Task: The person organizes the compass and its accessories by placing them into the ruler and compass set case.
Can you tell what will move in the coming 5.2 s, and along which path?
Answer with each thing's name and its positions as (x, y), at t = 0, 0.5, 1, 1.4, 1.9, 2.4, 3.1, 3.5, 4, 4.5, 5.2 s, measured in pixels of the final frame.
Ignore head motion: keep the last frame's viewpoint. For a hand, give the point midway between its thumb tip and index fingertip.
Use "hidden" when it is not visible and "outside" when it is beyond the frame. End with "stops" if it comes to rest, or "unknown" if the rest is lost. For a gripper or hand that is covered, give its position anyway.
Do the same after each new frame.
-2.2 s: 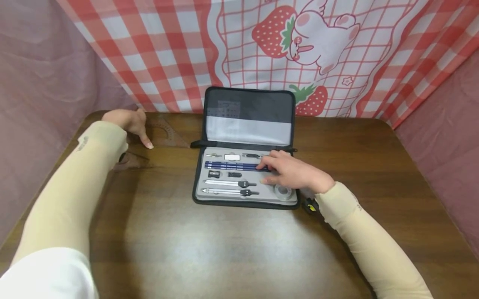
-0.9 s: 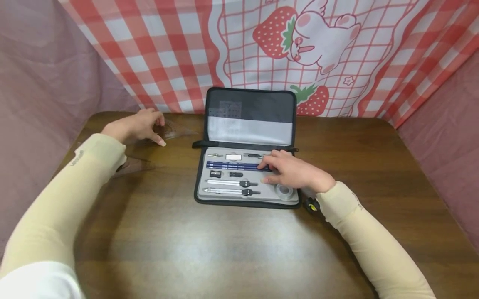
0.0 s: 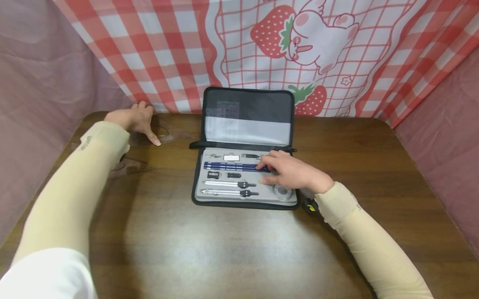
clear 45-degree set square: (169, 133) (170, 129) (171, 127) (171, 128) (171, 127) (171, 122) (178, 99) (241, 124) (263, 87) (259, 91) (258, 94)
left hand: (162, 127) (164, 124) (167, 126) (168, 128) (168, 126) (169, 119) (182, 97) (235, 110) (243, 82) (215, 103) (219, 121)
right hand: (263, 176) (263, 175) (263, 175) (263, 175) (263, 175) (262, 174) (264, 174) (262, 136) (284, 99) (282, 91) (278, 98)

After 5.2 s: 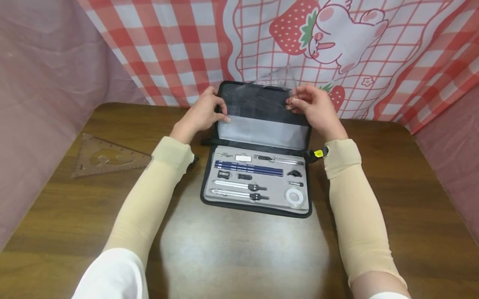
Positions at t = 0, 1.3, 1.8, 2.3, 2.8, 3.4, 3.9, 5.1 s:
clear 45-degree set square: (274, 92) (272, 99) (271, 100) (266, 109) (269, 114) (266, 119) stops
left hand: (232, 119) (231, 119) (231, 116) (232, 109) (232, 107) (231, 106) (230, 107) (140, 150)
right hand: (295, 97) (295, 99) (294, 102) (291, 110) (292, 121) (282, 108) (305, 96) (320, 94)

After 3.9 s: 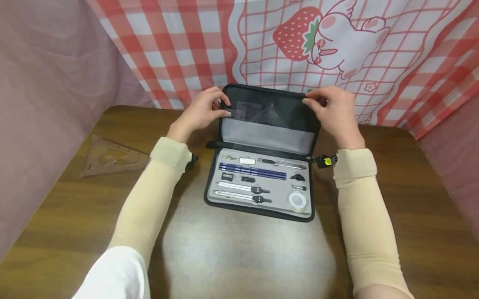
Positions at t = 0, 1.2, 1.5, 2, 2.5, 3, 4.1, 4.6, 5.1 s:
long clear 30-60 set square: (111, 159) (111, 159) (122, 162) (136, 163) (165, 143) (202, 105) (257, 104) (256, 111) (256, 117)
left hand: (234, 111) (146, 151) (143, 162) (150, 159) (180, 133) (208, 91) (275, 98) (275, 105) (275, 111)
right hand: (307, 100) (323, 98) (322, 98) (322, 98) (322, 97) (323, 97) (317, 98) (316, 98) (311, 105)

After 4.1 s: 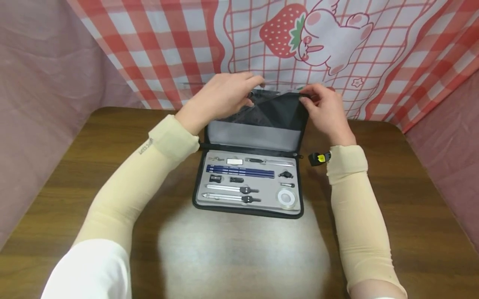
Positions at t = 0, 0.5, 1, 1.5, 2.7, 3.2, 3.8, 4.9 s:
long clear 30-60 set square: (243, 101) (243, 109) (243, 115) (251, 112) (234, 104) (232, 101) (234, 112) (231, 119)
left hand: (263, 96) (264, 103) (264, 109) (261, 102) (216, 126) (216, 127) (213, 116) (216, 97)
right hand: (305, 95) (304, 95) (299, 102) (296, 102) (298, 95) (293, 96) (293, 109) (282, 109)

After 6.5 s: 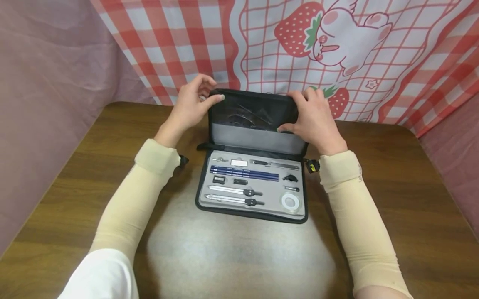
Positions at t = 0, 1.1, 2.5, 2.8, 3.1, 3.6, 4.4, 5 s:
long clear 30-60 set square: (239, 120) (237, 123) (230, 123) stops
left hand: (225, 94) (225, 106) (224, 104) (223, 105) (223, 107) (227, 113) stops
right hand: (288, 112) (284, 115) (287, 136) (285, 143) (280, 144) (277, 148) (312, 154) (307, 156)

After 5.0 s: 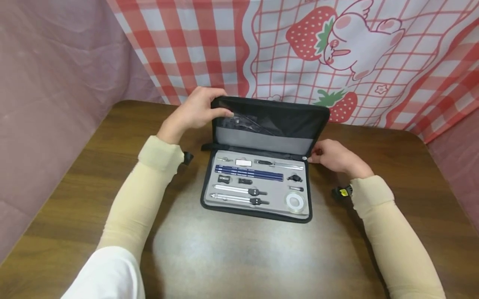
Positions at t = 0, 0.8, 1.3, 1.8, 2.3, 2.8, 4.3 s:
black zippered compass set case: (260, 157) (261, 153) (261, 155) (262, 163) (261, 170) stops
left hand: (235, 113) (232, 117) (235, 120) (244, 135) (247, 174) (249, 194) (259, 192)
right hand: (315, 159) (315, 152) (313, 149) (316, 150) (314, 150) (313, 150) (314, 157)

